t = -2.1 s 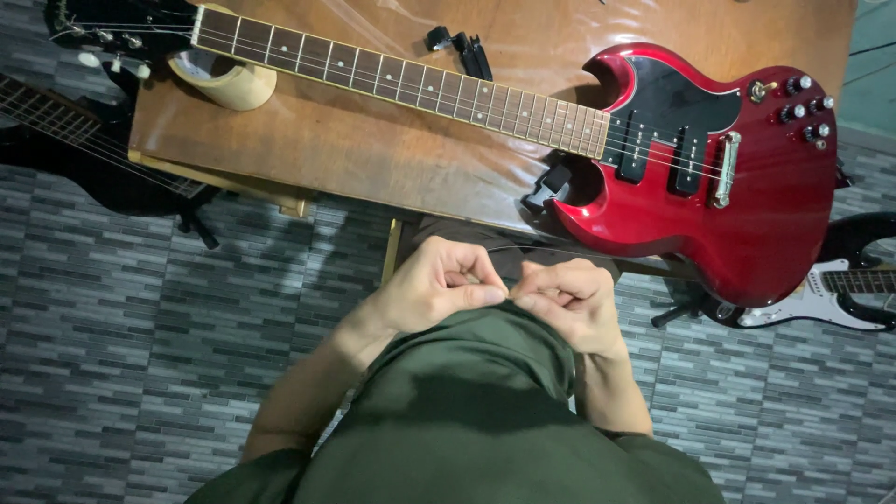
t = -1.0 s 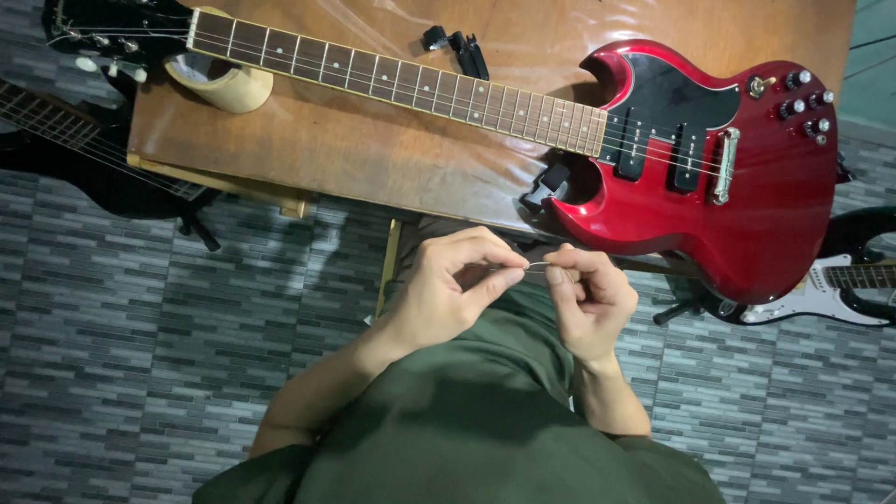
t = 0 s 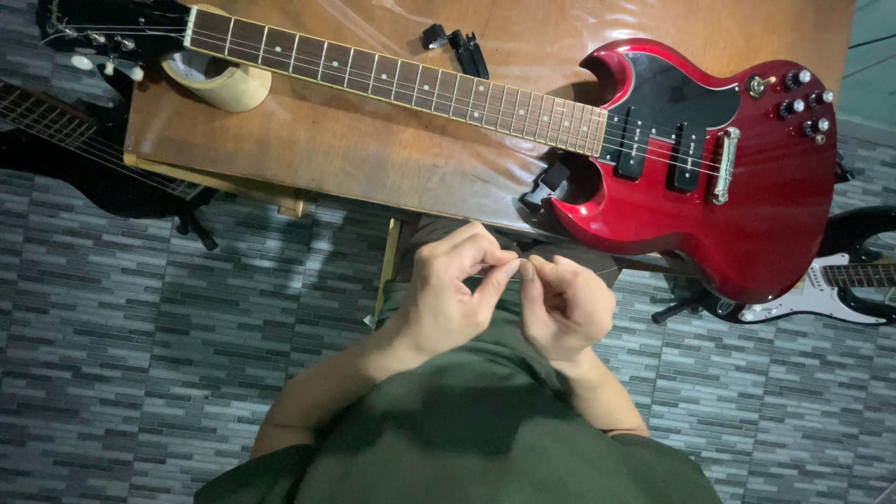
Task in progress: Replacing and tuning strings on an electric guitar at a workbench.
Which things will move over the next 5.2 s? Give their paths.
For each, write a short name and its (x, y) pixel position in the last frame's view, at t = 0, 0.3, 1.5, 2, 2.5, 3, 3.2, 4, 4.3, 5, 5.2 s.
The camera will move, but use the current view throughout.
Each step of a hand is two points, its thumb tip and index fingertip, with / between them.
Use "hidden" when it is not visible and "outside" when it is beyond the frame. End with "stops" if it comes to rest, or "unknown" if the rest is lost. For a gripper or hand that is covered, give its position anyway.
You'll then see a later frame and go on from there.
loose metal guitar string: (522, 259) (533, 274) (531, 281) (533, 300) (538, 308) (542, 274) (541, 278) (541, 293) (547, 294) (544, 283) (547, 281)
left hand: (514, 260)/(513, 265) (516, 269)/(517, 265) (515, 283)/(522, 279) (520, 307)/(528, 302) (525, 301)/(534, 296) (527, 273)/(535, 269) (533, 276)/(537, 279) (530, 289)/(537, 295) (528, 293)/(538, 294) (545, 301)/(547, 304) (538, 291)/(540, 298)
right hand: (528, 263)/(535, 262) (538, 273)/(544, 263) (536, 286)/(532, 278) (543, 306)/(538, 300) (540, 302)/(534, 303) (550, 283)/(548, 269) (548, 278)/(538, 272) (551, 295)/(540, 294) (556, 294)/(552, 289) (551, 303)/(559, 306) (556, 291)/(562, 293)

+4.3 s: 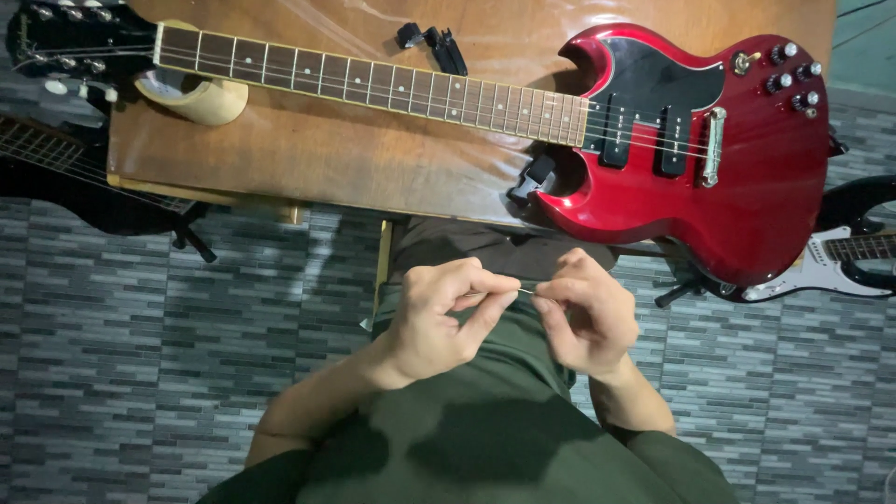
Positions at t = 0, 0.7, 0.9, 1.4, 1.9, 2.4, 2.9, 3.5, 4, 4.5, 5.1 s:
loose metal guitar string: (528, 291) (525, 281) (526, 279) (518, 273) (526, 274) (519, 260) (532, 274) (537, 295) (529, 294) (619, 208) (620, 265)
left hand: (508, 292)/(518, 293) (523, 299)/(526, 303) (515, 291)/(517, 298) (507, 278)/(519, 282) (507, 277)/(519, 271) (517, 265)/(525, 261) (522, 269)/(531, 275) (519, 288)/(531, 297) (516, 288)/(529, 297) (621, 200)/(620, 200) (685, 155)/(676, 164)
right hand: (538, 291)/(534, 286) (535, 299)/(543, 303) (537, 288)/(543, 290) (540, 270)/(537, 276) (532, 274)/(542, 270) (536, 270)/(532, 271) (545, 281)/(533, 272) (546, 307)/(540, 289) (538, 298)/(530, 297) (623, 207)/(620, 210) (718, 186)/(730, 174)

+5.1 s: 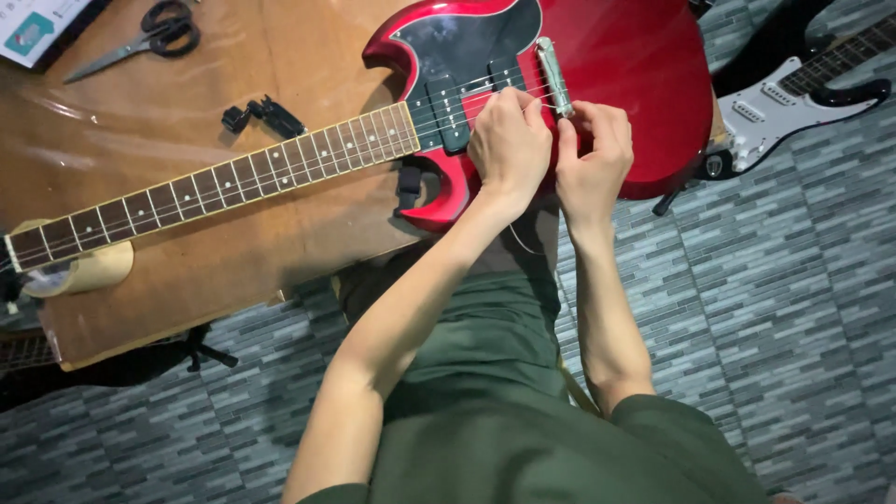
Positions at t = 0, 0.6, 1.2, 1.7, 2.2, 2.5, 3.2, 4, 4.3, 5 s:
loose metal guitar string: (521, 238) (534, 156) (400, 181) (436, 111) (501, 73) (596, 74) (630, 58) (618, 76) (601, 90) (556, 141)
left hand: (531, 103)/(530, 114) (503, 202)/(504, 212) (333, 248)/(335, 268) (435, 180)/(426, 158) (490, 140)/(493, 133) (506, 121)/(515, 115) (514, 101)/(527, 107) (511, 101)/(524, 109) (528, 102)/(530, 110) (521, 127)/(513, 122)
right hand: (567, 122)/(569, 107) (609, 111)/(600, 100) (451, 232)/(435, 230) (466, 190)/(459, 195) (561, 126)/(567, 109) (604, 127)/(608, 114) (597, 123)/(596, 116) (596, 126)/(593, 119) (598, 123)/(594, 117) (624, 98)/(620, 95)

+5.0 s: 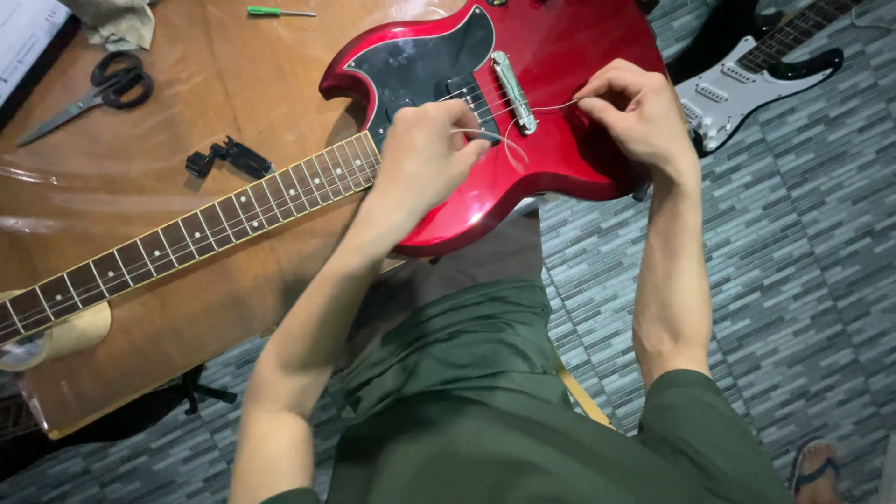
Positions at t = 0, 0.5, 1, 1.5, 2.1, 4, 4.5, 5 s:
loose metal guitar string: (521, 151) (557, 97) (600, 87) (570, 185) (472, 134) (394, 296) (513, 299) (529, 296)
left hand: (483, 142)/(474, 138) (322, 248)/(329, 245) (352, 238)/(358, 227) (327, 223)/(322, 213) (272, 193)/(286, 191) unknown
right hand: (582, 101)/(578, 99) (832, 5)/(818, 2) (881, 91)/outside (271, 234)/(256, 230) (554, 158)/(573, 143) (537, 109)/(535, 105) (547, 99)/(548, 102) (541, 101)/(543, 104)

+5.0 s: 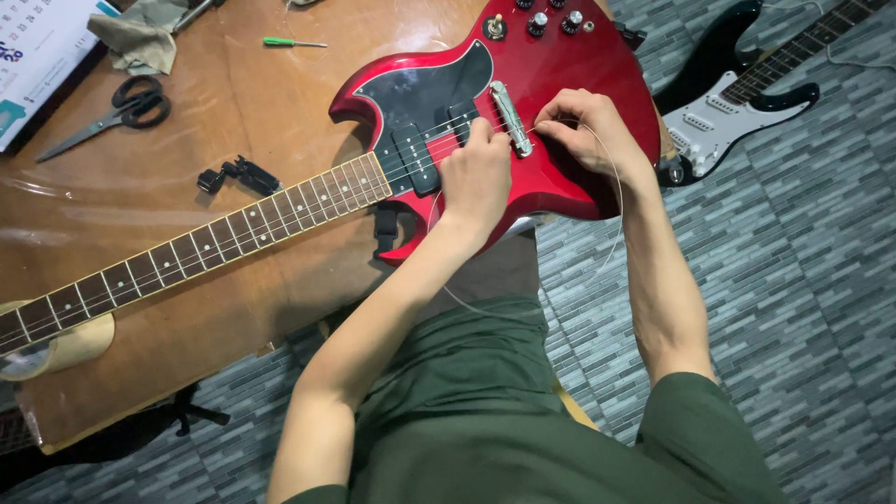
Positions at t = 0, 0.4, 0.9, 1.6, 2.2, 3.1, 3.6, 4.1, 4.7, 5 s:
loose metal guitar string: (525, 311) (515, 310) (508, 325) (518, 308) (514, 301) (517, 344) (485, 252) (271, 233) (230, 294) (191, 310)
left hand: (499, 145)/(495, 158) (496, 141)/(501, 162) (493, 140)/(497, 154) (489, 145)/(497, 148) (495, 141)/(505, 156) (505, 142)/(495, 141) (366, 126)/(396, 113) outside outside outside
right hand: (534, 127)/(536, 130) (534, 127)/(534, 130) (529, 131)/(534, 134) (528, 132)/(530, 138) (527, 123)/(530, 121) (554, 118)/(554, 129) (545, 128)/(556, 131) (364, 138)/(395, 150) (40, 359)/(44, 361) outside

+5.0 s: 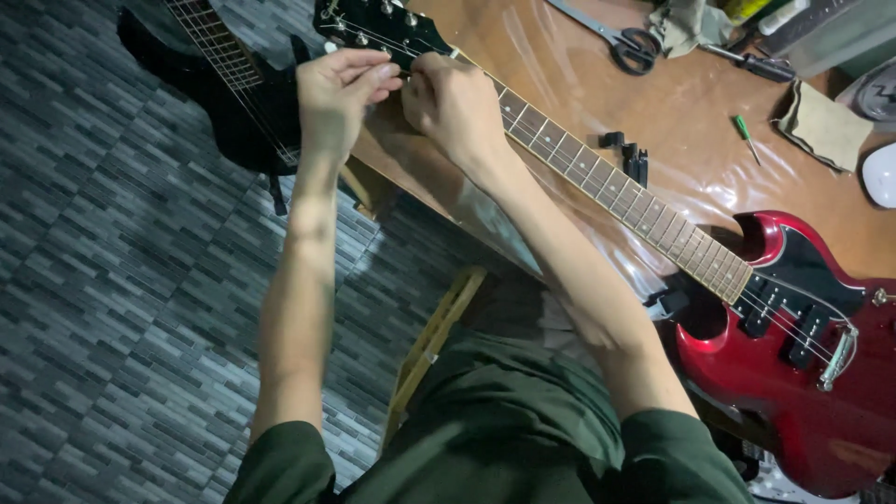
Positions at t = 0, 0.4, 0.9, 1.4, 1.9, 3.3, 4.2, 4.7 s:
loose metal guitar string: (602, 217) (594, 205) (600, 194) (599, 224) (609, 250) (668, 300) (616, 203) (604, 218)
left hand: (392, 64)/(393, 54) (407, 73)/(400, 69) (385, 67)/(385, 61) (375, 56)/(381, 43) (372, 56)/(381, 42) (376, 46)/(371, 50) (379, 47)/(374, 51) (377, 43)/(378, 47)
right hand: (416, 83)/(419, 89) (406, 75)/(399, 49) (415, 64)/(416, 69) (414, 59)/(417, 75) (406, 60)/(403, 69) (440, 76)/(440, 73) (422, 86)/(430, 86) (413, 69)/(413, 63)

